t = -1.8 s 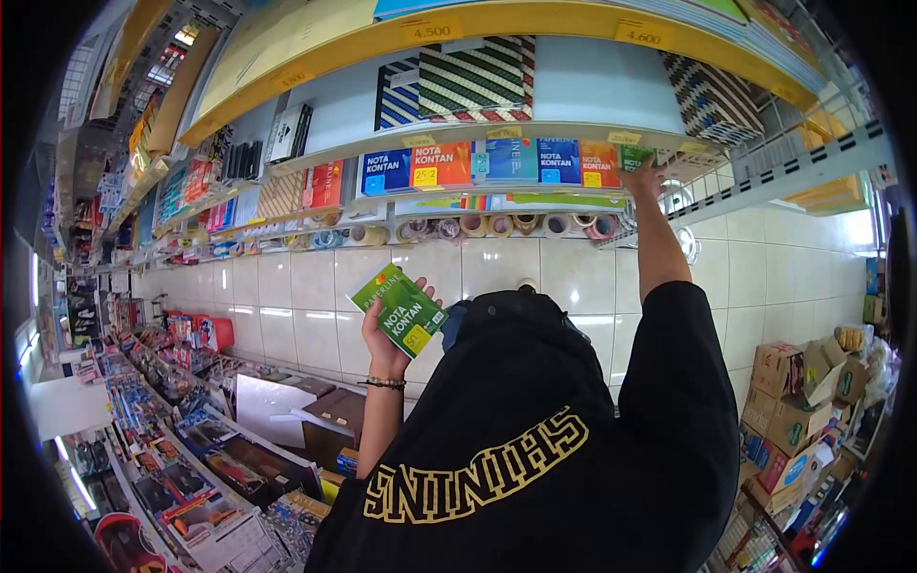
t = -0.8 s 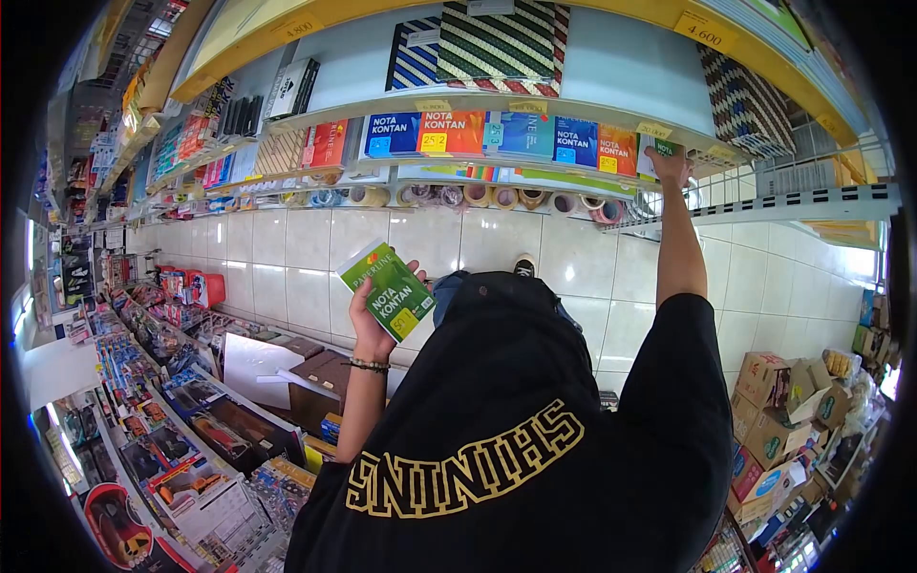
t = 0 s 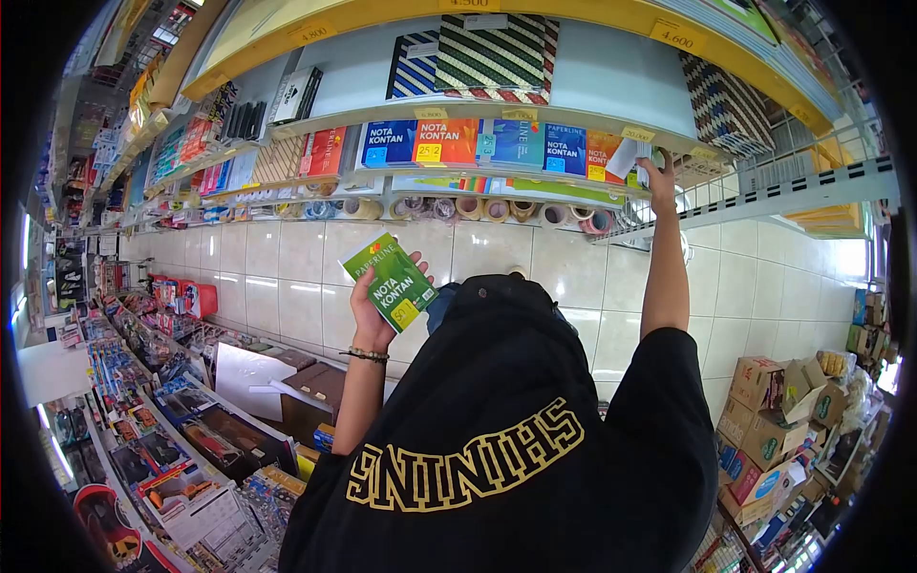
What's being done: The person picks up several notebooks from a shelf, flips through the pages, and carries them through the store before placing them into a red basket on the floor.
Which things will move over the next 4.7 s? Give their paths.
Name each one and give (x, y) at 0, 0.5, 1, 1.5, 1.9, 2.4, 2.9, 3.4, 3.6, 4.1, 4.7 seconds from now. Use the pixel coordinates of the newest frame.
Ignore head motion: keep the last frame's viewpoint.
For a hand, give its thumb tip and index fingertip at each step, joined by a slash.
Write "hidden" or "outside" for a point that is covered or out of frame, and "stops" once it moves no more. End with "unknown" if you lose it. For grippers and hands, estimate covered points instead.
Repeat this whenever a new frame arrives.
stack of green notebooks: (390, 282) (411, 266) (471, 254) (492, 255) (478, 270) (497, 286) (501, 286) (453, 282) (434, 284) (331, 289) (288, 313)
small stack of green notebooks: (630, 159) (629, 201) (570, 245) hidden hidden hidden hidden hidden hidden hidden hidden
left hand: (369, 266)/(399, 244) (392, 249)/(424, 233) (472, 242)/(495, 228) (492, 248)/(503, 224) (467, 257)/(497, 234) (464, 265)/(505, 255) (474, 269)/(502, 265) (441, 278)/(449, 259) (423, 273)/(421, 261) (306, 279)/(329, 270) (265, 303)/(285, 291)
right hand: (640, 161)/(660, 148) (630, 220)/(635, 191) (584, 275)/(573, 229) (487, 296)/(515, 222) (481, 304)/(508, 239) (512, 288)/(525, 256) (522, 281)/(522, 265) (457, 273)/(468, 244) (432, 273)/(450, 250) (380, 241)/(386, 235) (489, 164)/(491, 122)

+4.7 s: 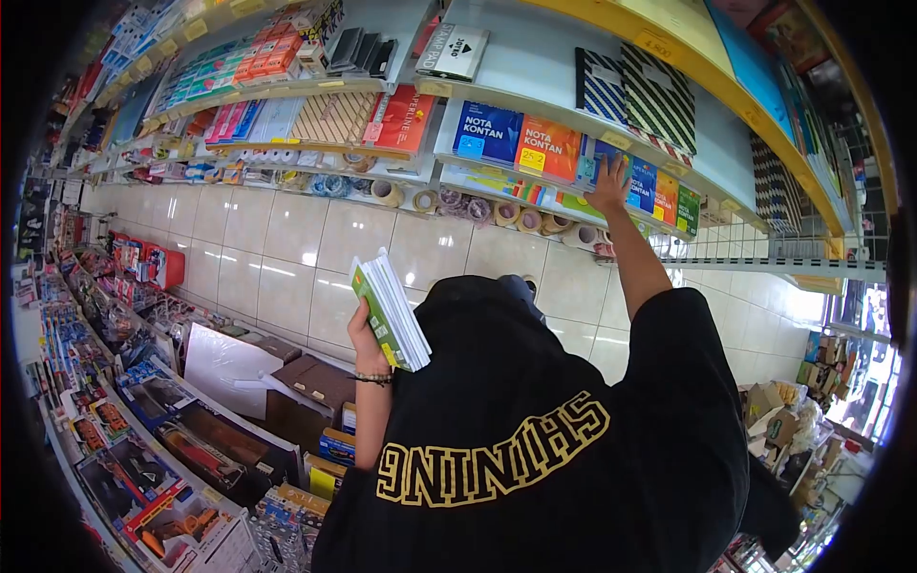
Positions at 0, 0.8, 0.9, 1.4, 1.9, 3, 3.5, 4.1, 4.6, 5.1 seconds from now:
stack of green notebooks: (390, 311) (393, 294) (399, 289) (403, 291) (370, 309) (375, 310) (373, 310) (363, 320) (362, 325) (363, 337)
green Nota Kontan notebook: hidden hidden hidden (457, 282) (535, 243) (410, 309) (421, 301) (498, 244) (482, 254) (442, 255)
green Nota Kontan notebook: hidden hidden hidden hidden hidden hidden (396, 304) (436, 242) (431, 278) (403, 296)
left hand: (356, 295)/(385, 283) (359, 281)/(390, 266) (369, 275)/(396, 259) (375, 276)/(403, 264) (337, 295)/(364, 278) (340, 301)/(365, 280) (334, 307)/(362, 282) (326, 311)/(354, 293) (326, 311)/(347, 297) (333, 315)/(363, 301)
right hand: (591, 187)/(606, 152) (423, 265)/(401, 261) (411, 274)/(394, 284) (453, 272)/(437, 267) (519, 219)/(495, 247) (411, 279)/(400, 275) (399, 303)/(394, 289) (477, 228)/(476, 198) (464, 246)/(463, 215) (424, 273)/(438, 220)

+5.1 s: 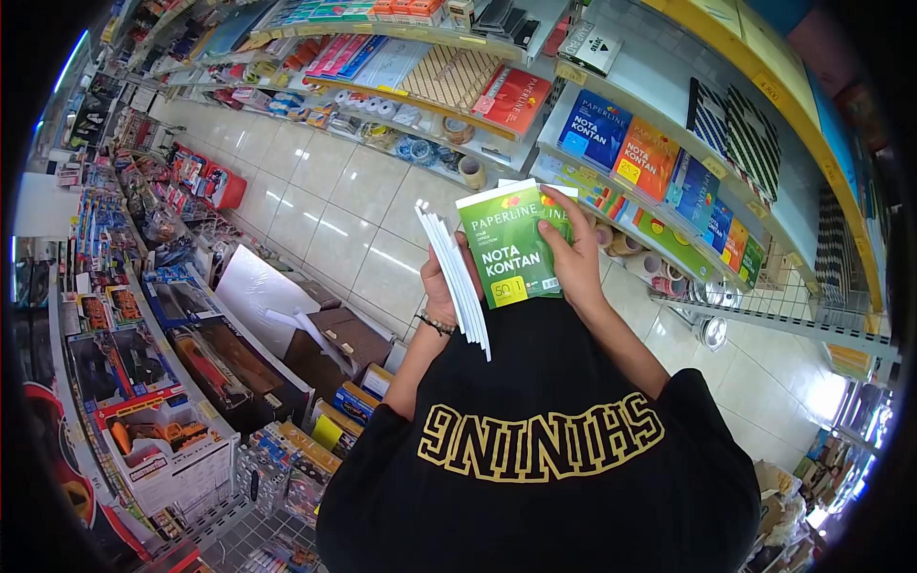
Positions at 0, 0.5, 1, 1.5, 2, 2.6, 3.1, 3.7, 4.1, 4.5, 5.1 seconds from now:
stack of green notebooks: (454, 276) (451, 285) (453, 278) (458, 273) (451, 272) (444, 270) (464, 257) (464, 258) (461, 259) (461, 257) (448, 259)
green Nota Kontan notebook: (559, 215) (530, 206) hidden hidden hidden hidden hidden hidden hidden hidden hidden
green Nota Kontan notebook: (510, 245) (503, 260) (510, 248) (550, 240) (598, 238) (536, 230) (517, 240) hidden hidden hidden hidden
left hand: (430, 245)/(465, 240) (417, 253)/(451, 246) (417, 248)/(449, 237) (418, 248)/(453, 231) (414, 253)/(442, 236) (407, 252)/(433, 234) (419, 242)/(456, 226) (418, 240)/(456, 222) (419, 241)/(459, 225) (424, 240)/(463, 224) (407, 248)/(438, 232)
right hand: (538, 227)/(563, 182) (525, 245)/(535, 220) (538, 222)/(527, 215) (584, 208)/(562, 203) (589, 216)/(566, 247) (566, 201)/(546, 194) (518, 228)/(515, 217) (510, 227)/(520, 189) (487, 250)/(483, 239) (490, 242)/(497, 237) (567, 201)/(551, 202)

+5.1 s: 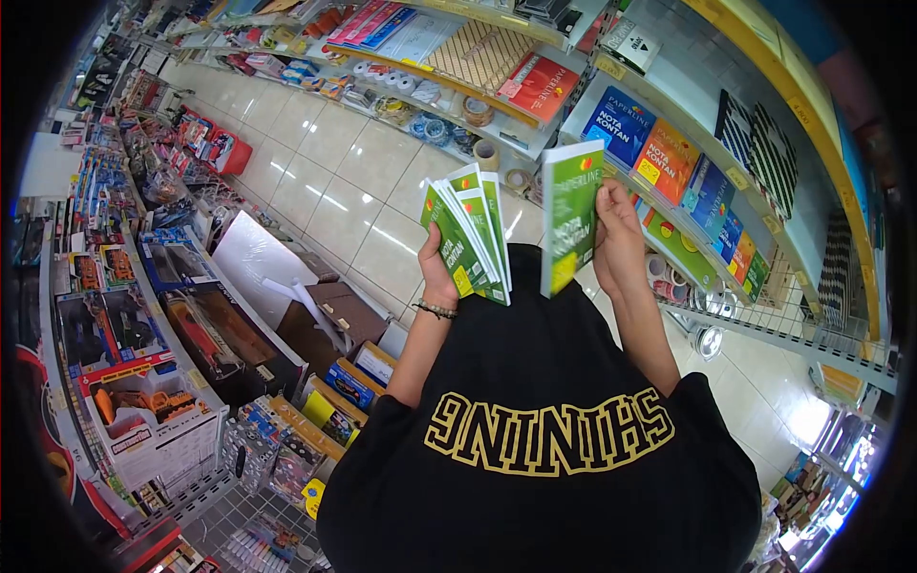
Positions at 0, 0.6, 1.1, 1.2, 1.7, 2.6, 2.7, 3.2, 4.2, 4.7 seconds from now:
green Nota Kontan notebook: (572, 216) (619, 228) (615, 230) (616, 230) (560, 217) hidden hidden hidden hidden hidden
green Nota Kontan notebook: hidden hidden hidden hidden hidden hidden (487, 229) (523, 209) (606, 229) (595, 218)
right hand: (605, 188)/(588, 188) (614, 202)/(581, 229) (609, 202)/(579, 232) (614, 201)/(580, 226) (585, 200)/(583, 188) (494, 249)/(533, 186) (506, 243)/(533, 193) (552, 212)/(549, 198) (592, 212)/(578, 250) (591, 204)/(571, 222)

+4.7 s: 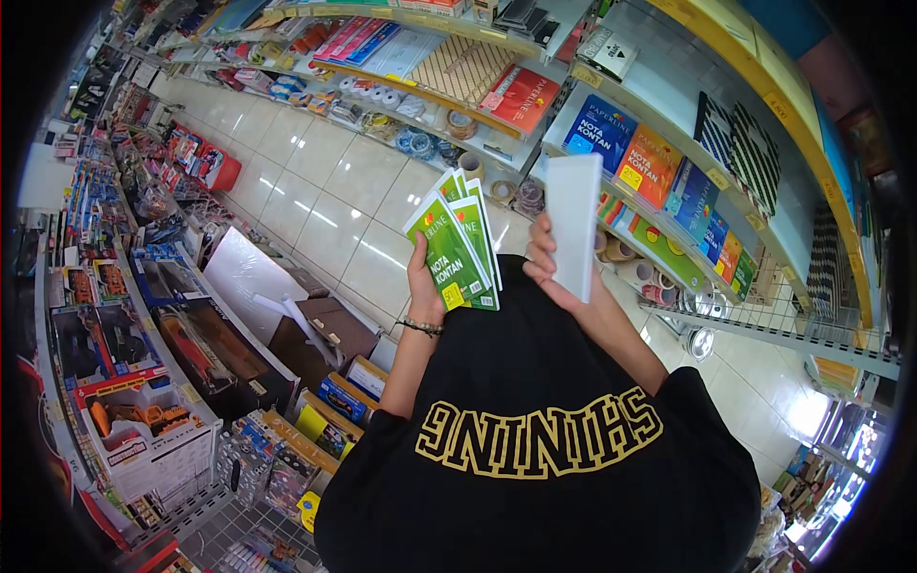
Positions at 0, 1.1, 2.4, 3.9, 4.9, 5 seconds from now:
stack of green notebooks: (454, 246) (455, 250) (425, 270) (427, 279) (494, 218) (518, 222)
green Nota Kontan notebook: (573, 225) (513, 228) hidden hidden hidden hidden
green Nota Kontan notebook: hidden hidden (500, 201) (610, 200) (553, 202) (572, 208)
left hand: (416, 231)/(451, 220) (417, 231)/(452, 219) (380, 259)/(417, 241) (398, 264)/(421, 241) (440, 203)/(481, 192) (462, 207)/(500, 198)
right hand: (569, 212)/(550, 230) (522, 223)/(525, 201) (513, 207)/(509, 194) (605, 184)/(574, 189) (547, 188)/(543, 169) (566, 192)/(563, 173)

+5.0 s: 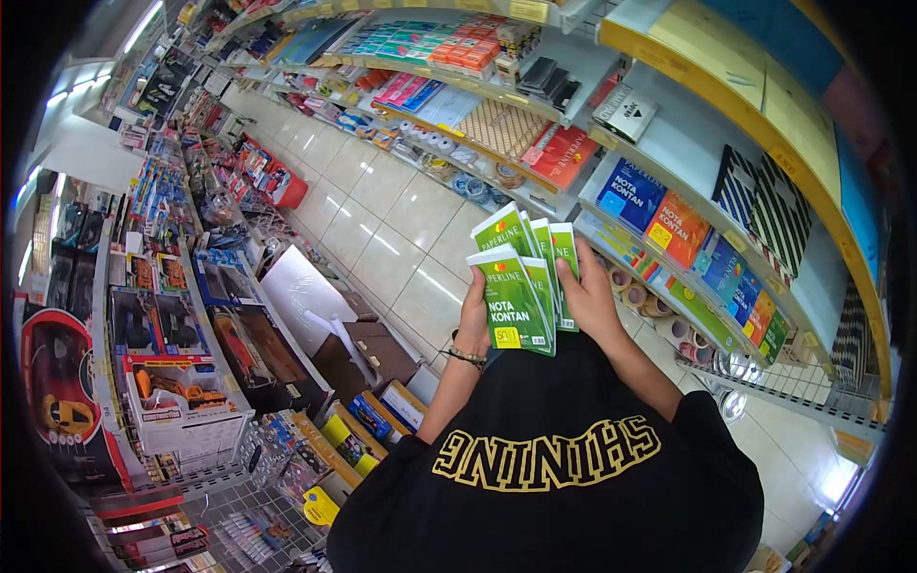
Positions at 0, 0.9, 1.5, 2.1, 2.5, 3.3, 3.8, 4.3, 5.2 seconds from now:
stack of green notebooks: (519, 284) (550, 308) (546, 299) (534, 317) (536, 324) (540, 329) (541, 330) (542, 335) (553, 335)
green Nota Kontan notebook: hidden hidden (558, 328) (615, 303) (645, 299) (693, 334) (675, 333) (594, 325) hidden
left hand: (473, 266)/(510, 259) (506, 282)/(547, 277) (518, 289)/(552, 279) (503, 298)/(536, 289) (502, 305)/(534, 302) (510, 307)/(542, 304) (510, 309)/(543, 308) (512, 311)/(544, 309) (538, 317)/(549, 305)
right hand: (559, 260)/(559, 242) (582, 292)/(582, 280) (562, 331)/(589, 266) (622, 301)/(622, 289) (658, 294)/(663, 273) (697, 302)/(666, 322) (679, 297)/(656, 321) (618, 303)/(619, 297) (561, 353)/(595, 294)

